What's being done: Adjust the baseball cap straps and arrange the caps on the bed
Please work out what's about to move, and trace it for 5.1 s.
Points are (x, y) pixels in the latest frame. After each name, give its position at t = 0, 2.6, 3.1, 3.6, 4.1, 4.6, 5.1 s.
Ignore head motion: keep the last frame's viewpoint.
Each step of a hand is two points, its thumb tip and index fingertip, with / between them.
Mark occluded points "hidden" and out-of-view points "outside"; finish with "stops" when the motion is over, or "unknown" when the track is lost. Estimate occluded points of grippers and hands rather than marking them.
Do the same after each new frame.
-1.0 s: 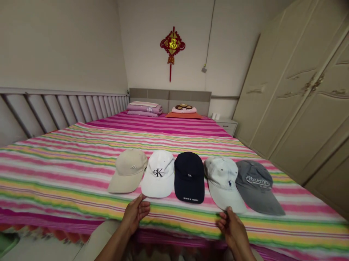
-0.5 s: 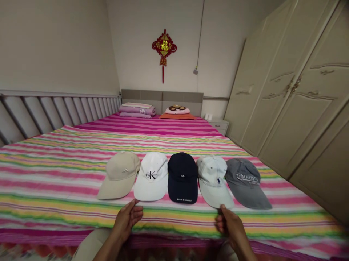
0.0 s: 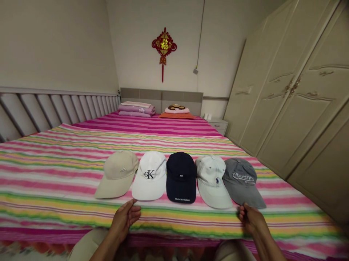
beige baseball cap: (118, 173) (118, 173) (118, 175) (125, 190) (159, 238) (165, 252) outside
left hand: (134, 202)/(135, 200) (131, 214)/(124, 194) (106, 197)/(105, 196) (121, 225)/(119, 210) (124, 223)/(134, 230) (145, 225)/(152, 214) (157, 224)/(156, 229)
right hand: (240, 200)/(245, 205) (198, 218)/(201, 203) unknown

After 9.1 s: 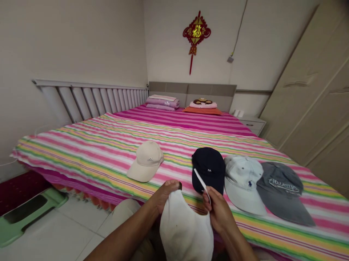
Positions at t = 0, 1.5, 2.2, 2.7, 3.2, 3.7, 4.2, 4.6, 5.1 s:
white CK baseball cap: (186, 228) (149, 143) (145, 161) stops
navy baseball cap: (209, 170) (209, 170) (207, 169) (188, 202) (190, 214) (194, 234) (196, 233) (193, 228) (205, 219)
left hand: (181, 187)/(176, 191) (138, 154)/(139, 149) (154, 178)/(152, 175) (170, 172)/(171, 172) (172, 178)/(175, 179) (190, 200)/(190, 197) (185, 184)/(183, 187) (188, 183)/(186, 188) (172, 231)/(178, 222)
right hand: (204, 186)/(206, 197) (217, 199)/(214, 199) (212, 189)/(216, 191) (199, 241)/(198, 239) unknown

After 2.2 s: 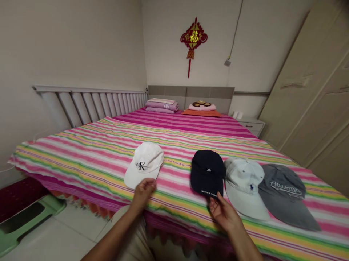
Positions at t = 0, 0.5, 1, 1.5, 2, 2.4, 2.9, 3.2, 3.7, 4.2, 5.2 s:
navy baseball cap: (207, 173) (189, 208) (191, 222) (195, 246) (197, 245) (194, 238) (207, 228) (187, 196) (145, 155) (144, 164) (147, 164)
left hand: (154, 183)/(152, 180) (170, 176)/(171, 177) (172, 183)/(175, 184) (190, 207)/(190, 203) (185, 189)/(184, 193) (188, 188)/(187, 193) (173, 239)/(180, 229) (159, 196)/(163, 185) (131, 169)/(132, 162) (129, 178)/(128, 176) (144, 189)/(132, 172)
right hand: (213, 193)/(218, 196) (201, 250)/(201, 247) unknown

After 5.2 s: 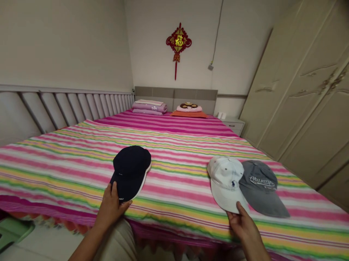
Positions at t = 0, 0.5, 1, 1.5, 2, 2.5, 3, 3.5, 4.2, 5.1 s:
pale blue polo baseball cap: (227, 183) (194, 208) (179, 238) (193, 258) (191, 255) (189, 256) (191, 249) (177, 251) (201, 232) (133, 150)
left hand: (129, 198)/(115, 181) (167, 186)/(178, 190) (175, 207)/(183, 200) (184, 219)/(194, 216) (187, 211)/(192, 214) (184, 209)/(189, 214) (174, 201)/(178, 208) (178, 191)/(182, 200) (164, 250)/(173, 236) (110, 167)/(115, 159)

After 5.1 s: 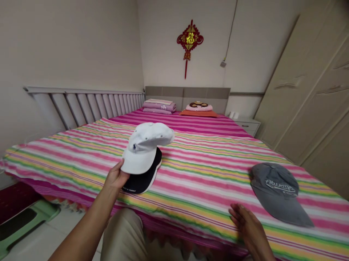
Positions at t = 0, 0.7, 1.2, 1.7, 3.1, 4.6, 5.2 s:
pale blue polo baseball cap: (145, 146) (138, 157) (139, 161) stops
gray Always baseball cap: (278, 191) (278, 191) (278, 191) (257, 181) (204, 243) (192, 244) (195, 245)
left hand: (125, 161)/(128, 154) (123, 172)/(124, 166) (127, 179)/(120, 172) (181, 218)/(183, 209) (189, 205)/(193, 217) (200, 214)/(195, 220) (199, 215)/(201, 221)

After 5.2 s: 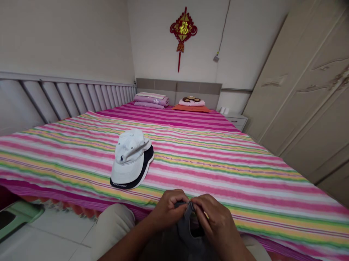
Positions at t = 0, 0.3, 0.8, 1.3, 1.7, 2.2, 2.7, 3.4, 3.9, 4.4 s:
gray Always baseball cap: (185, 233) (188, 233) (187, 234) (188, 234) (186, 230) (189, 222) (188, 218) (132, 134) (130, 156) (131, 157)
left hand: (190, 205)/(191, 210) (191, 205)/(190, 211) (190, 205)/(188, 208) (186, 203)/(185, 204) (171, 189)/(173, 193) (173, 209)/(184, 200) (148, 218)/(155, 211) (109, 152)/(113, 145) (111, 173)/(111, 170) (115, 175)/(114, 181)
right hand: (197, 205)/(189, 204) (196, 197)/(196, 201) (198, 197)/(197, 202) (194, 202)/(197, 212) (210, 188)/(212, 200) (200, 206)/(192, 199) (217, 188)/(213, 186) (218, 198)/(214, 199) (217, 198)/(215, 200) (203, 199)/(201, 202)

